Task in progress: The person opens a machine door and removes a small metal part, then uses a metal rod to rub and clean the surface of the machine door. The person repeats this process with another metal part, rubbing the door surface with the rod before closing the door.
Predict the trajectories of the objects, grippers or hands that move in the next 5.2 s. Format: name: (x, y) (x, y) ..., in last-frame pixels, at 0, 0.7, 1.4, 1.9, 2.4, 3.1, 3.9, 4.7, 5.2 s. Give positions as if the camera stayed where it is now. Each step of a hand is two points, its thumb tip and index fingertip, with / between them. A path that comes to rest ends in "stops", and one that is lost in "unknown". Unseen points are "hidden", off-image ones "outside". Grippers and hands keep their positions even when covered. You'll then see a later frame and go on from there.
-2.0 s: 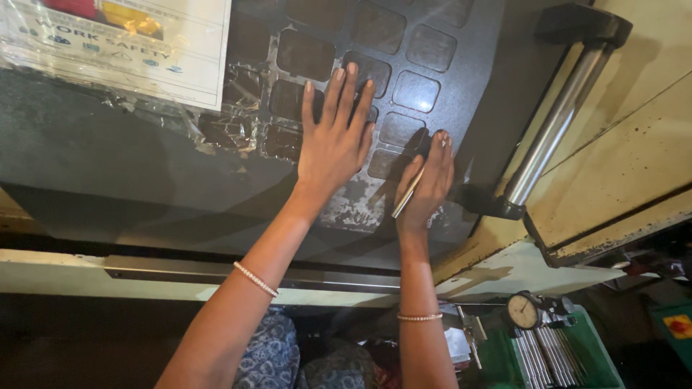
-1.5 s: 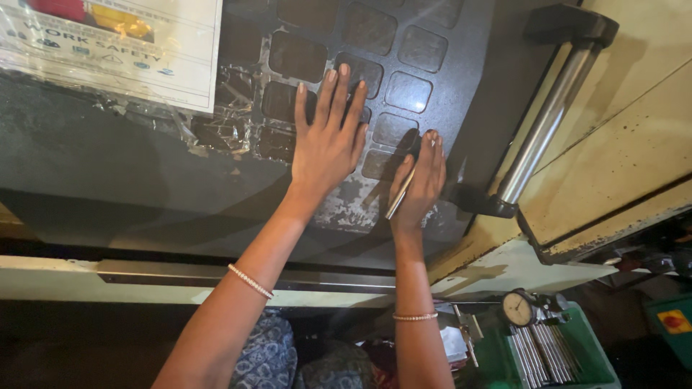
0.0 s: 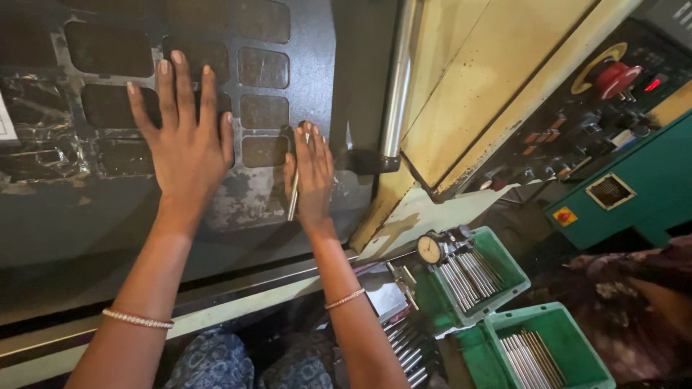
dark grey sliding machine door: (173, 146) (173, 146) (173, 146) (173, 146) (173, 146) (173, 146) (173, 146) (173, 146) (193, 164)
short steel rod: (296, 182) (296, 182) (296, 183) (296, 183) (297, 185) (297, 185) (308, 179) (407, 269) (424, 269)
left hand: (228, 113)/(204, 77) (226, 112)/(205, 77) (227, 113)/(205, 78) (226, 114)/(203, 76) (227, 114)/(204, 74) (227, 113)/(204, 73) (226, 114)/(204, 71) (409, 114)/(374, 93) (408, 113)/(400, 113)
right hand: (292, 153)/(301, 129) (292, 154)/(300, 129) (292, 155)/(300, 130) (293, 154)/(300, 129) (292, 154)/(301, 129) (293, 153)/(300, 130) (306, 144)/(315, 122) (406, 260)/(395, 254) (424, 255)/(419, 262)

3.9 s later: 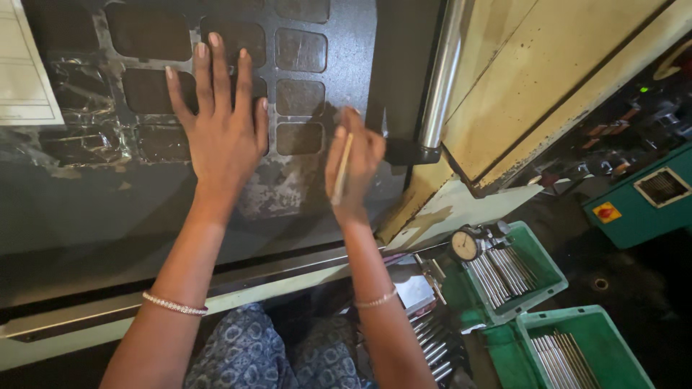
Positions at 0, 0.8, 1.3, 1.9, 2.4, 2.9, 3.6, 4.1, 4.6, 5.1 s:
dark grey sliding machine door: (205, 134) (205, 134) (239, 156) (110, 160) outside outside outside outside outside outside
short steel rod: (343, 169) (440, 265) (458, 266) (404, 250) (317, 217) (217, 169) (173, 110) (153, 115) (138, 92) (141, 92)
short steel rod: hidden hidden hidden hidden hidden (113, 86) (113, 86) (124, 82) (122, 109) (137, 109)
left hand: (263, 100)/(242, 54) (453, 101)/(415, 77) (452, 99)/(442, 99) (323, 85)/(311, 84) (28, 75)/(16, 79) outside outside outside outside outside
right hand: (341, 132)/(352, 109) (439, 255)/(429, 248) (459, 251)/(452, 258) (427, 231)/(402, 243) (328, 198)/(313, 208) (213, 129)/(206, 148) (186, 75)/(174, 81) (168, 54)/(146, 71) (146, 71)/(150, 78) (151, 89)/(160, 85)

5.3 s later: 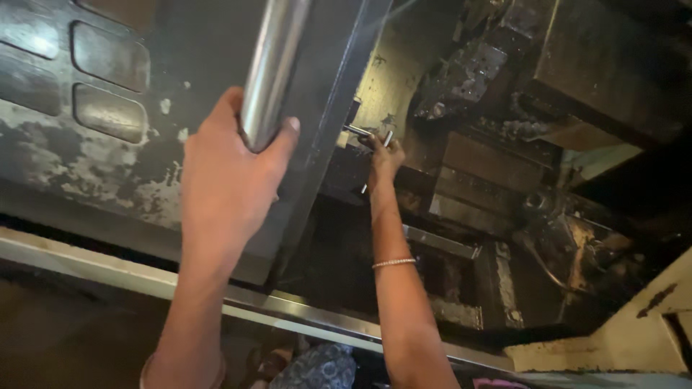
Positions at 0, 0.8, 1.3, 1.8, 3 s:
dark grey sliding machine door: (135, 128) (151, 128) (130, 120) (130, 116) (354, 207)
short steel rod: (378, 160) (380, 159) (364, 176) hidden outside
left hand: (293, 119)/(261, 100) (296, 123)/(268, 113) (294, 123)/(267, 105) (294, 127)/(276, 116) (533, 224)/(503, 194)
right hand: (370, 129)/(379, 127) (371, 133)/(377, 130) (375, 117)/(368, 120) (371, 127)/(365, 134) (609, 367)/(608, 379)

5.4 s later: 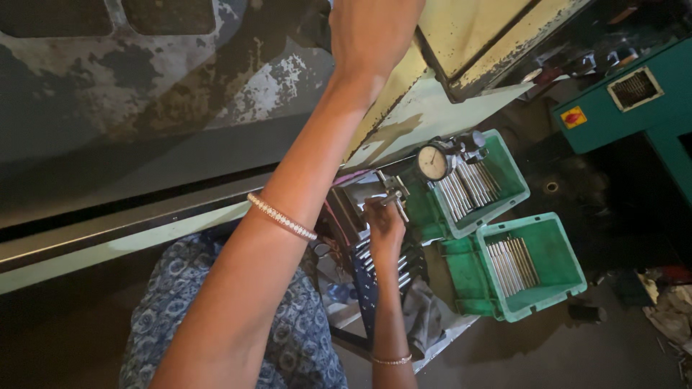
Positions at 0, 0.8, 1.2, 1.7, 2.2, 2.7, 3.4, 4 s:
short steel rod: (386, 201) (397, 186) (398, 184) (382, 206) (391, 192) (398, 186) (416, 195) (410, 201)
notched metal snap gauge: (396, 189) (396, 189) (396, 189) (396, 189) (396, 189) (396, 189) (396, 189) (413, 221)
right hand: (367, 211)/(371, 202) (378, 200)/(383, 189) (378, 197)/(385, 186) (365, 215)/(368, 207) (375, 204)/(380, 194) (377, 196)/(383, 189) (406, 189)/(409, 197) (401, 200)/(406, 203)

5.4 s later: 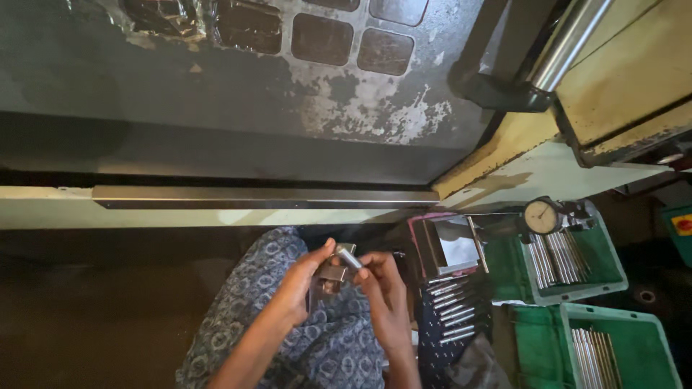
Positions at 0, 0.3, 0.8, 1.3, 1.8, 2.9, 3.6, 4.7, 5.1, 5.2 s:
short steel rod: (350, 259) (343, 270) (352, 285) (316, 305) (325, 288) (350, 271) (350, 286) (325, 282) (378, 271) (408, 265)
notched metal snap gauge: (332, 276) (333, 278) (344, 285) (318, 242) (329, 248) (338, 289) (349, 288) (324, 287) (363, 284) (390, 278)
left hand: (326, 242)/(333, 262) (333, 251)/(338, 270) (341, 259)/(344, 282) (300, 233)/(318, 239) (317, 243)/(326, 247) (330, 260)/(337, 273) (336, 269)/(350, 267) (293, 244)/(326, 252) (338, 267)/(350, 256) (347, 273)/(354, 255)
right hand: (363, 270)/(359, 264) (358, 286)/(352, 277) (348, 299)/(343, 291) (314, 307)/(317, 281) (321, 303)/(324, 294) (364, 289)/(364, 274) (347, 304)/(348, 281) (319, 302)/(334, 280) (373, 286)/(376, 287) (403, 283)/(403, 282)

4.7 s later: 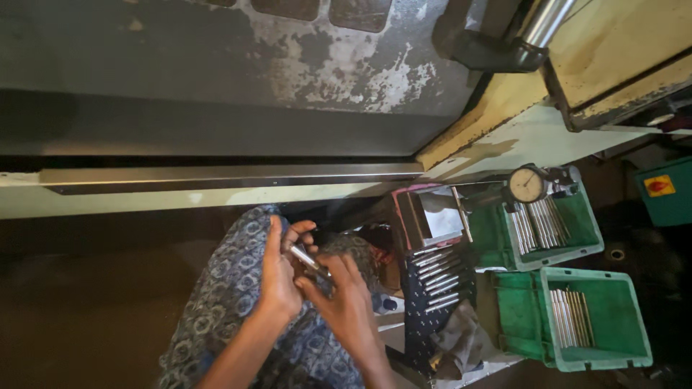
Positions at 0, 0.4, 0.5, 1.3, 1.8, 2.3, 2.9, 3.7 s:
short steel rod: (308, 260) (363, 246) (393, 238) (480, 215) (506, 224) hidden hidden hidden
notched metal snap gauge: (308, 265) (348, 259) (375, 251) (468, 212) stops
short steel rod: hidden hidden hidden (445, 305) (445, 305) (445, 305) (443, 298) (410, 291)
left hand: (273, 222)/(308, 229) (321, 243)/(334, 231) (331, 250)/(338, 231) (332, 252)/(341, 251) (354, 261)/(362, 261) (374, 275)/(381, 277) (400, 297)/(404, 290) (407, 298)/(416, 281)
right hand: (302, 281)/(318, 258) (358, 261)/(362, 261) (389, 256)/(388, 255) (478, 225)/(485, 221) (504, 223)/(505, 218) (448, 298)/(449, 307) (444, 286)/(440, 294) (404, 282)/(402, 264)

